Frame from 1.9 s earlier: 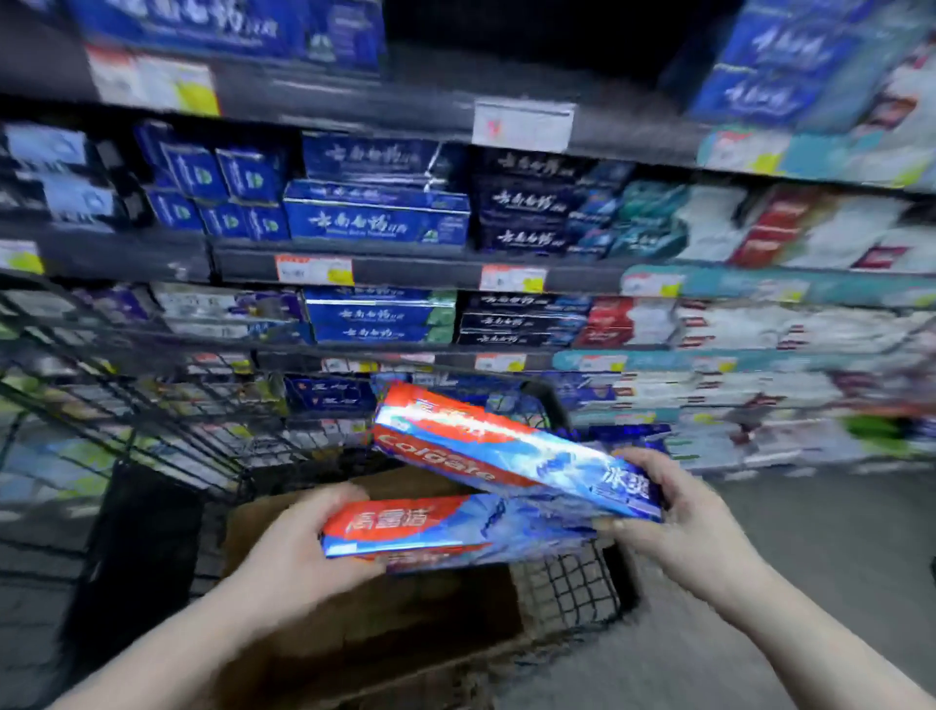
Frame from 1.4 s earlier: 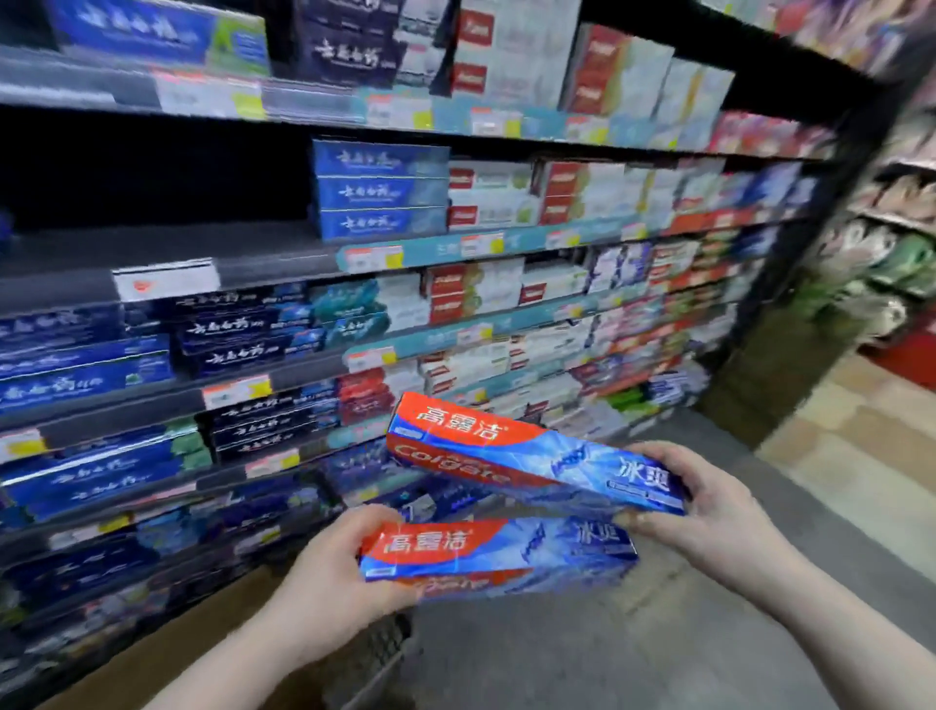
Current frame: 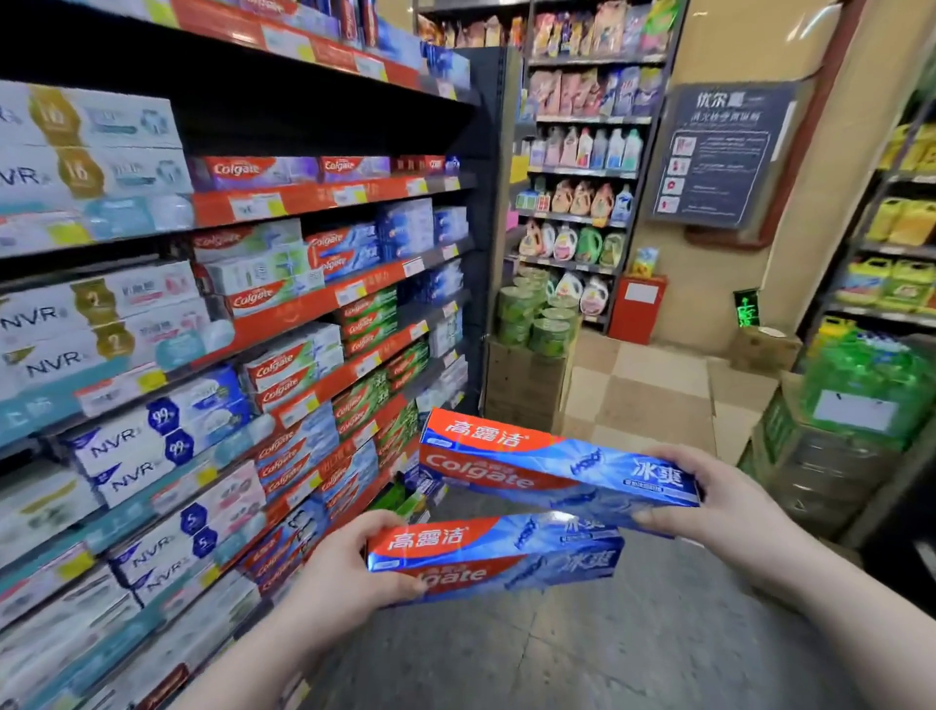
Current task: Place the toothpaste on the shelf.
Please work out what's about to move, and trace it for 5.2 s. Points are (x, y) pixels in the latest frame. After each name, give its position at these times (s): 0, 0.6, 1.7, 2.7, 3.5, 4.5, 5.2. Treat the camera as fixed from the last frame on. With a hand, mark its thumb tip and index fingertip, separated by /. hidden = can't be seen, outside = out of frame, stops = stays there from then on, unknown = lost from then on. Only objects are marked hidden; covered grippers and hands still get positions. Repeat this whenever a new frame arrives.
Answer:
red and blue Colgate toothpaste box: (557, 470) (545, 299) (383, 228) (368, 252) (376, 253) (374, 255) (379, 248)
red and blue Colgate toothpaste box: (494, 556) (504, 399) (372, 318) (371, 305) (341, 256) stops
left hand: (427, 592)/(411, 531) (487, 398)/(466, 377) (373, 311)/(351, 298) (400, 281)/(357, 291) (353, 247)/(330, 229) (357, 271)/(325, 258) (362, 268)/(350, 259)
right hand: (636, 524)/(631, 467) (580, 325)/(576, 297) (399, 238)/(390, 222) (383, 255)/(369, 242) (420, 243)/(417, 241) (395, 254)/(385, 242) (396, 253)/(393, 242)

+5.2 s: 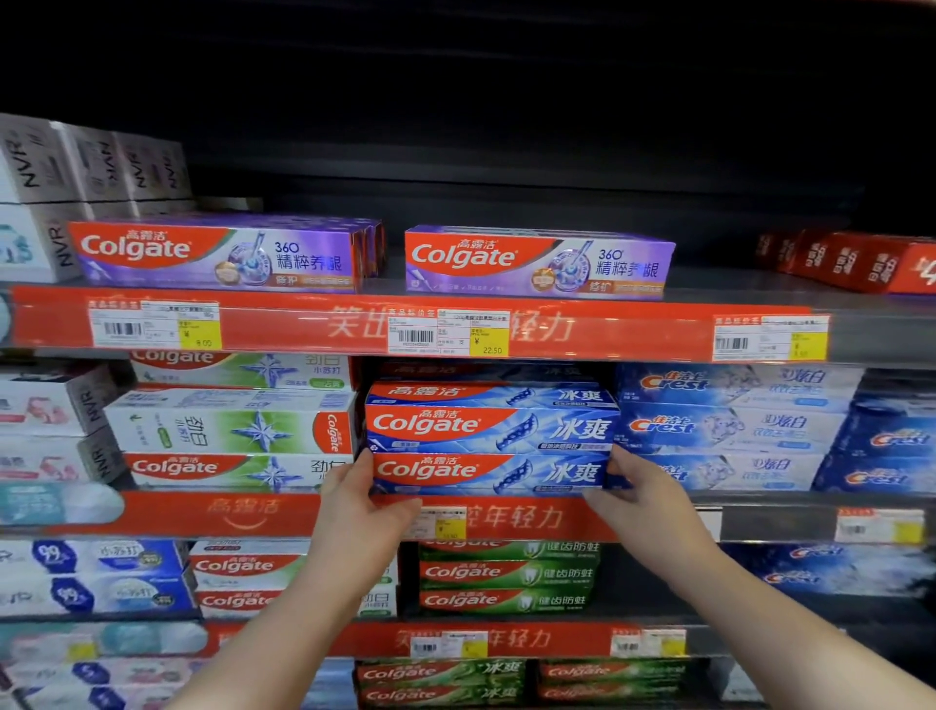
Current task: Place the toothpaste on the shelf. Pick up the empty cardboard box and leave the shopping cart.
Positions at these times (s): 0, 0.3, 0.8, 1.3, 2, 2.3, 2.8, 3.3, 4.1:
red and blue Colgate toothpaste box: (490, 471) (490, 473) (491, 471) (498, 477) (428, 503) hidden hidden hidden hidden
left hand: (420, 498)/(418, 462) (404, 492)/(390, 439) (405, 497)/(420, 456) (399, 490)/(391, 446) outside unknown
right hand: (579, 489)/(574, 463) (585, 484)/(584, 454) (586, 483)/(579, 469) (600, 481)/(607, 438) outside/(183, 642) outside unknown

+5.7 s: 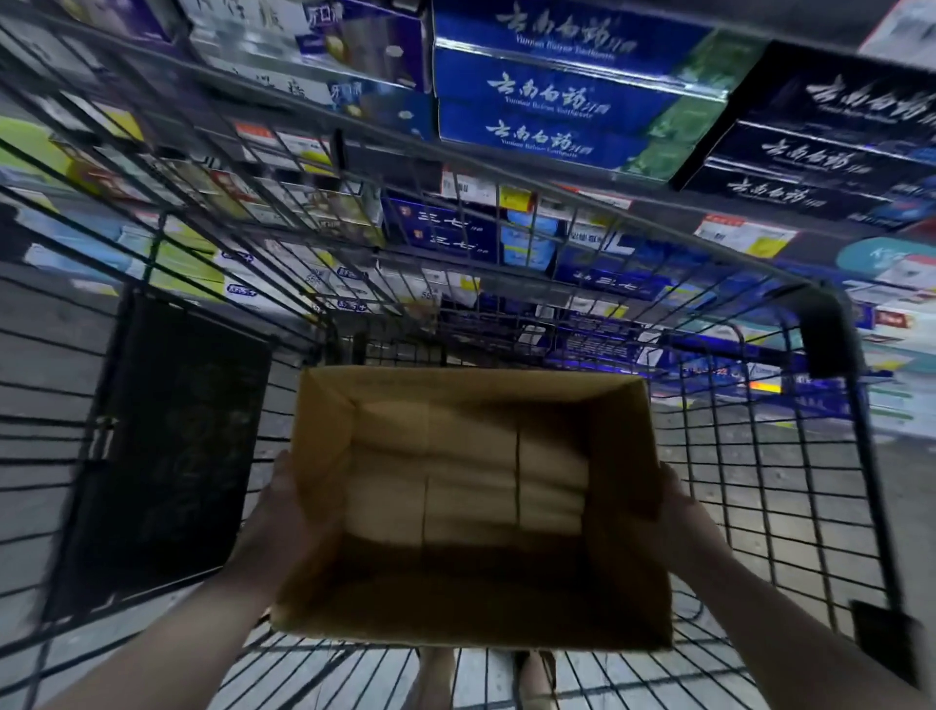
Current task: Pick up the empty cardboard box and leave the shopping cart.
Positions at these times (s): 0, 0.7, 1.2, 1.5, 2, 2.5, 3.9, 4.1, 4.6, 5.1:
open brown cardboard box: (475, 505) (515, 494) outside hidden hidden hidden hidden hidden hidden hidden
left hand: (346, 509)/(286, 449) (308, 502)/(203, 432) unknown
right hand: (619, 520)/(646, 478) (731, 482)/(781, 448) unknown

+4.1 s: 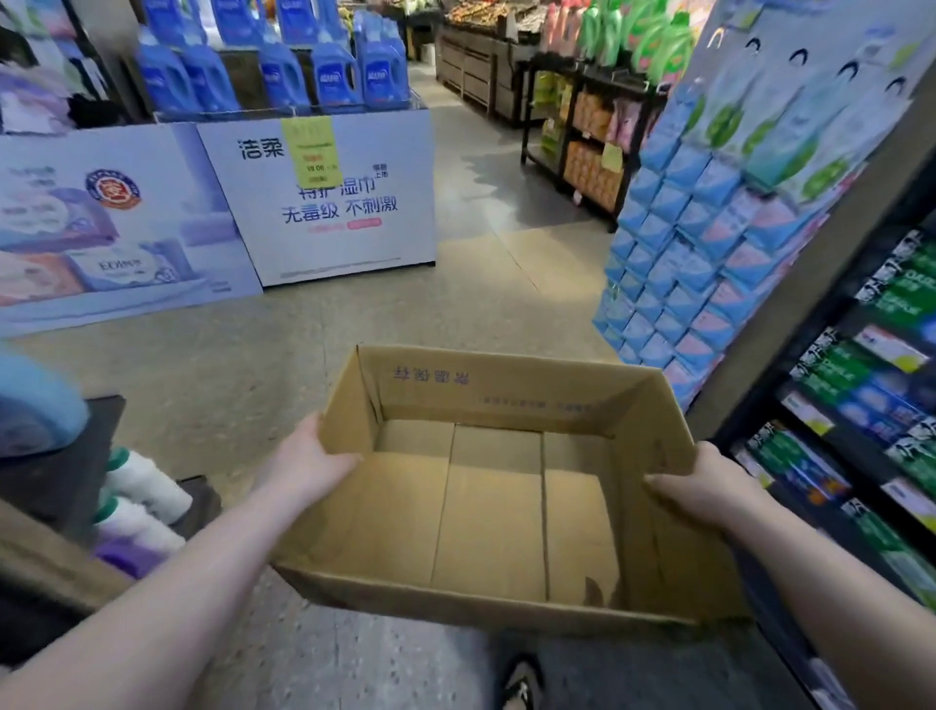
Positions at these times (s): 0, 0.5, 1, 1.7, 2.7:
open brown cardboard box: (502, 495) (515, 327) (474, 270) (505, 256) (516, 336)
left hand: (363, 447)/(322, 410) (426, 300)/(400, 290) (416, 239)/(401, 236) (474, 231)/(465, 224) (493, 314)/(499, 311)
right hand: (640, 472)/(678, 459) (603, 316)/(627, 311) (539, 273)/(570, 272) (548, 271)/(571, 281) (534, 359)/(545, 366)

